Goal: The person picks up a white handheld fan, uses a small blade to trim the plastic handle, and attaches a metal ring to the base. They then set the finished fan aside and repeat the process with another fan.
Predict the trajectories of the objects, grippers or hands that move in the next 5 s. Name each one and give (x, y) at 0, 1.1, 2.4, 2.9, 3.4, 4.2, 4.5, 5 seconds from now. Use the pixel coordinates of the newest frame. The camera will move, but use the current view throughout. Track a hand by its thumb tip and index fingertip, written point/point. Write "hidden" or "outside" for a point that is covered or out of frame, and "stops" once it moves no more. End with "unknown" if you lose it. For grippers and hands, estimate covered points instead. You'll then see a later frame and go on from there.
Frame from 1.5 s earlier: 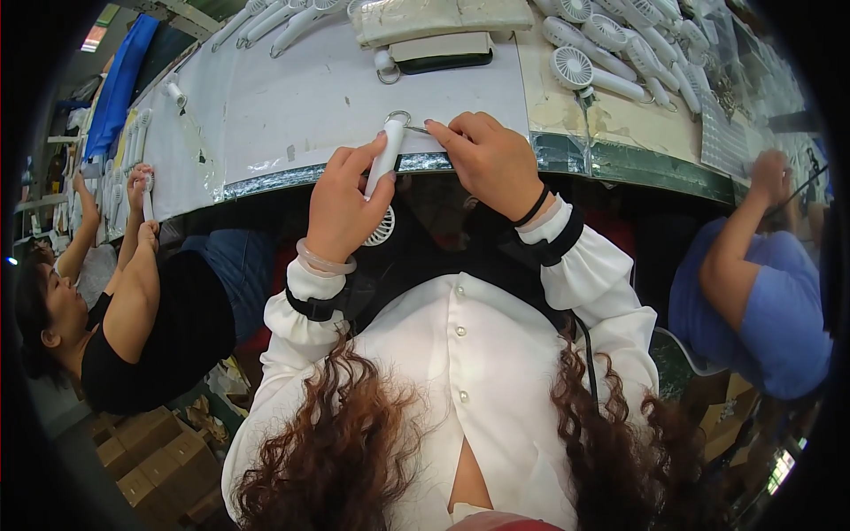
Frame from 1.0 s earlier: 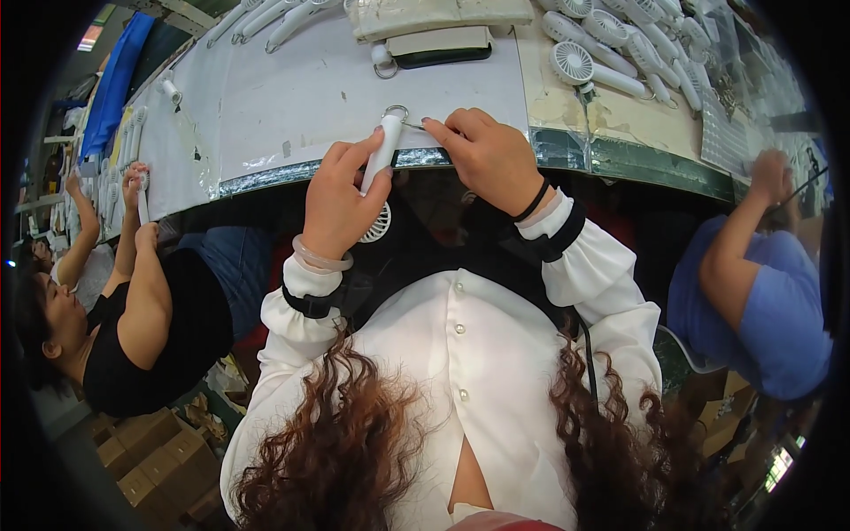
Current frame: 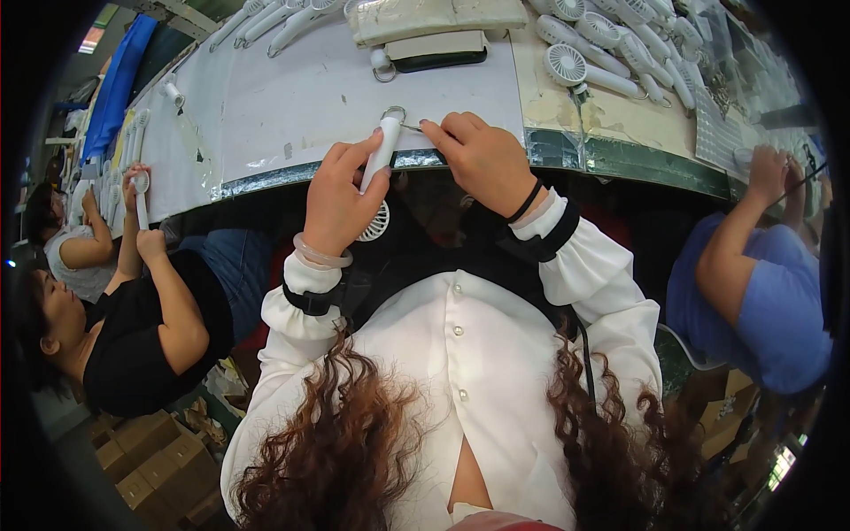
white handheld fan: (377, 170) (391, 152) (360, 112) (409, 174) (398, 176) (395, 186) (387, 179) (374, 174)
small metal blade: (417, 129) (460, 92) (458, 93) (432, 101) (417, 106) (404, 115) (409, 113) (419, 122)
left hand: (382, 173)/(381, 134) (378, 135)/(411, 122) (386, 113)/(384, 93) (426, 180)/(421, 155) (413, 182)/(409, 163) (390, 191)/(404, 171) (398, 179)/(389, 143) (380, 179)/(376, 135)
right hand: (450, 149)/(424, 127) (439, 106)/(433, 109) (433, 114)/(432, 110) (427, 121)/(421, 109) (418, 122)/(415, 111) (417, 130)/(411, 121) (417, 132)/(413, 120) (441, 133)/(432, 118)

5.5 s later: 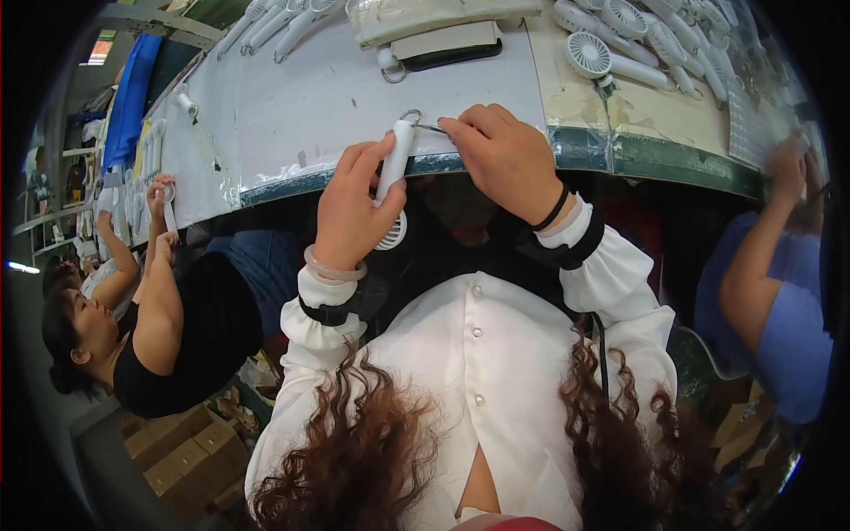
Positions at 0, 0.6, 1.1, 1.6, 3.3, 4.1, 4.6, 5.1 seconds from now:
white handheld fan: (390, 182) (389, 182) (387, 182) hidden (373, 155) (374, 154) (376, 162) (379, 172)
small metal blade: (434, 129) (434, 132) (443, 127) (432, 133) (433, 119) (435, 124) (448, 118) (436, 130)
right hand: (464, 142)/(447, 126) (467, 147)/(448, 130) (476, 146)/(454, 125) (467, 148)/(445, 128) (464, 115)/(445, 105) (467, 117)/(446, 109) (477, 131)/(458, 114) (468, 143)/(447, 125)

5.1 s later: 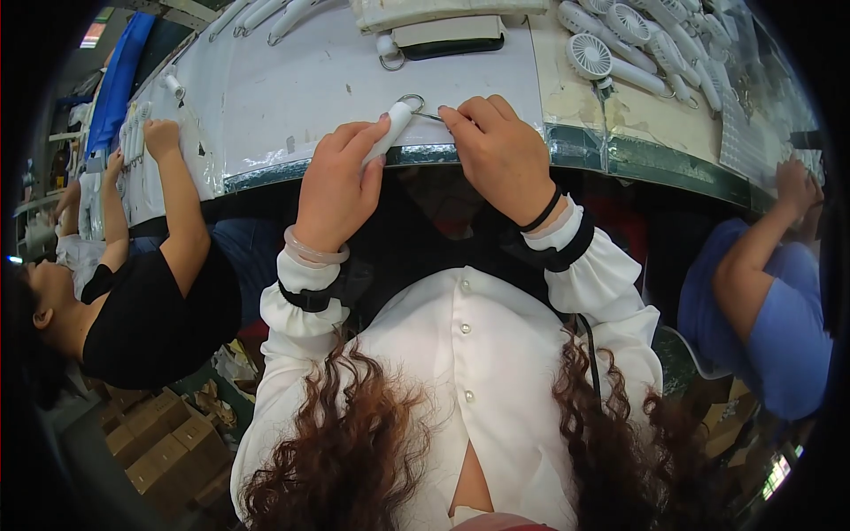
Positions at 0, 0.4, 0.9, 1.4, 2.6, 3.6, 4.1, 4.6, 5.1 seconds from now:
white handheld fan: (371, 157) (379, 144) (374, 156) (394, 148) (393, 102) (396, 85) (383, 90) (382, 104) (387, 83)
small metal blade: (433, 117) (433, 115) (432, 113) (466, 76) (441, 78) (467, 56) (443, 63) (438, 67) (454, 68)
left hand: (373, 161)/(388, 121) (374, 154)/(389, 117) (367, 158)/(379, 119) (392, 144)/(410, 103) (414, 112)/(419, 97) (415, 105)/(418, 86) (407, 110)/(409, 88) (405, 119)/(404, 88) (406, 108)/(409, 99)
right hand: (464, 132)/(444, 113) (454, 137)/(447, 116) (449, 130)/(450, 110) (436, 95)/(423, 90) (422, 84)/(419, 77) (467, 69)/(449, 64) (456, 84)/(440, 63) (450, 90)/(439, 65) (461, 91)/(453, 72)

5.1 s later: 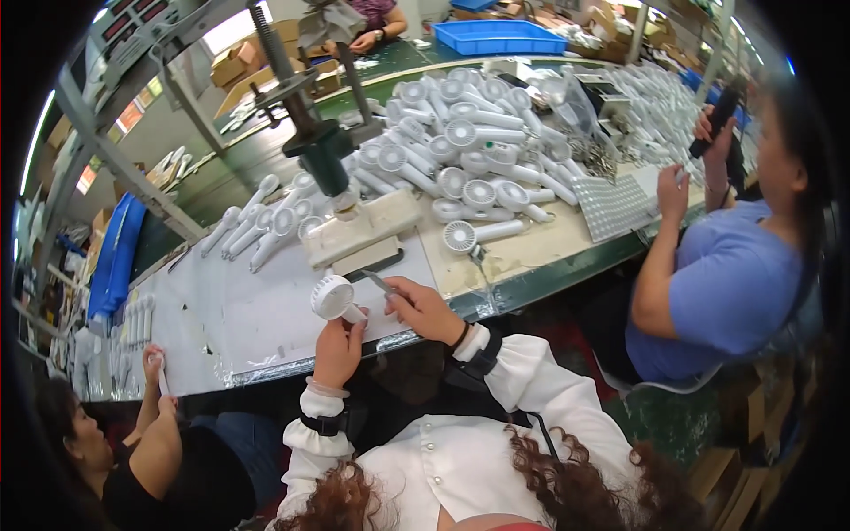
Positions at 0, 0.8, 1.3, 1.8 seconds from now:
white handheld fan: (341, 304) (358, 303) (361, 291) (364, 294)
small metal blade: (382, 284) (399, 279) stops
left hand: (359, 321)/(359, 313) (379, 318)/(363, 307) stops

